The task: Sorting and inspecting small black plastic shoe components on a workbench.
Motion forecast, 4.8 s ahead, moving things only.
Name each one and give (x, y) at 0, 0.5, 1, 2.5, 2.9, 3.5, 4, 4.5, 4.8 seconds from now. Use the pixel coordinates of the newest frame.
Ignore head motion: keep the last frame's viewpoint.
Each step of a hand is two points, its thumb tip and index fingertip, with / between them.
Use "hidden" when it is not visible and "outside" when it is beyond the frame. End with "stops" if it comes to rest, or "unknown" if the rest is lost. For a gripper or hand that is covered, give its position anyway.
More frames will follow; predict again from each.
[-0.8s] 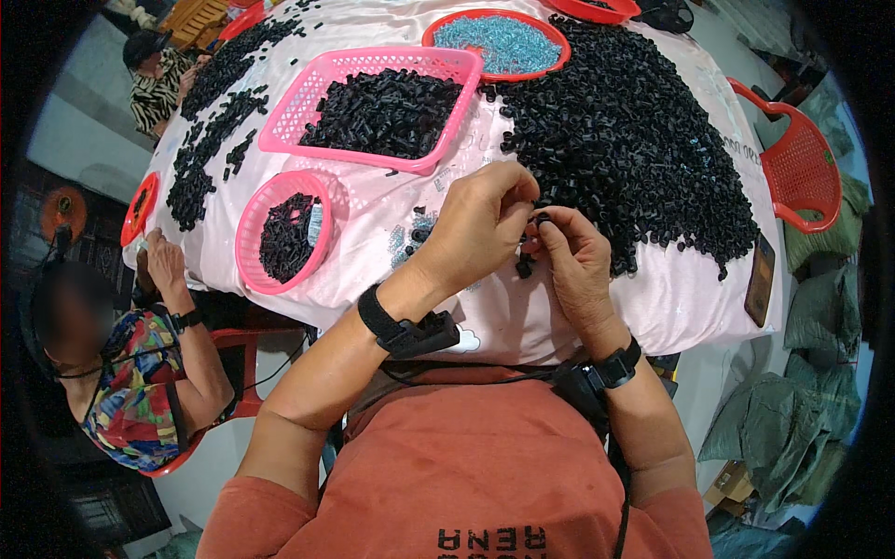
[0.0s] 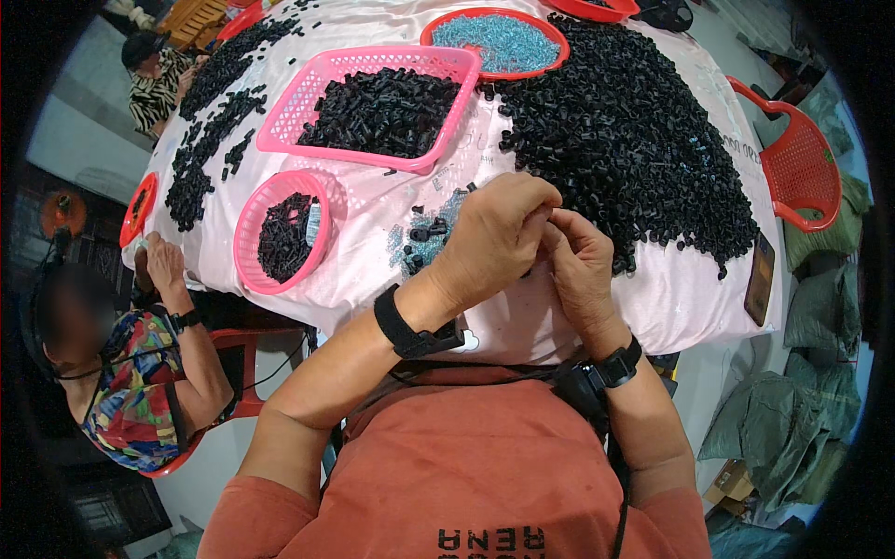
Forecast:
small black plastic component: (549, 214) (553, 212) (554, 212) (546, 215) (547, 219) (548, 225) (549, 230) (543, 232) hidden
left hand: (545, 208)/(550, 200) (492, 216)/(498, 208) (506, 240)/(511, 229) (542, 207)/(546, 202) (548, 211)/(549, 206) (545, 216)/(556, 205) (546, 243)/(561, 203) (542, 241)/(549, 212) (543, 246)/(552, 219)
right hand: (544, 224)/(531, 215) (554, 218)/(545, 207) (555, 216)/(546, 205) (543, 223)/(533, 213) (547, 221)/(536, 211) (550, 219)/(538, 212) (559, 217)/(543, 215) (550, 222)/(533, 229) (552, 224)/(536, 233)

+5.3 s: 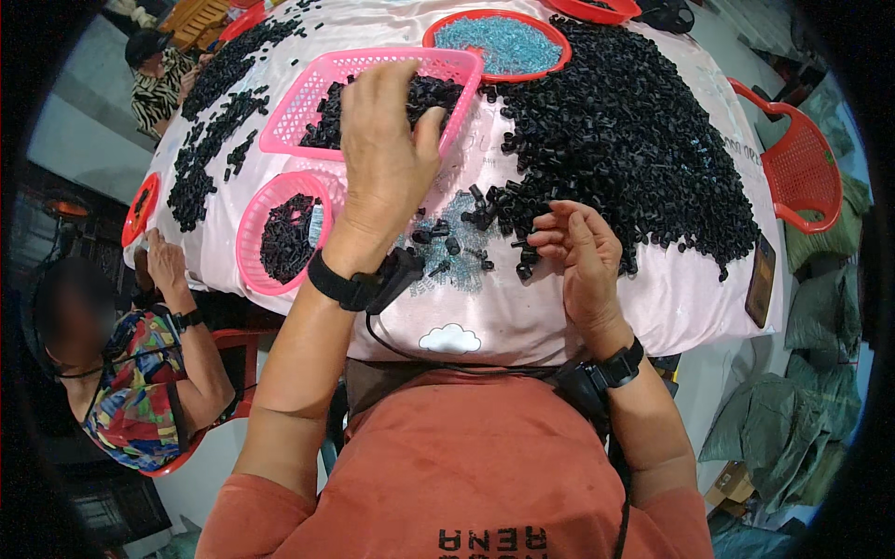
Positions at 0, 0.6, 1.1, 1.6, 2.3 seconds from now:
left hand: (425, 102)/(419, 67) (502, 220)/(508, 212) (490, 209)/(501, 205) (521, 206)/(524, 200) (483, 231)/(483, 225)
right hand: (573, 211)/(550, 206) (575, 212)/(559, 196) (566, 214)/(553, 202) (545, 225)/(541, 210) (552, 220)/(546, 210)

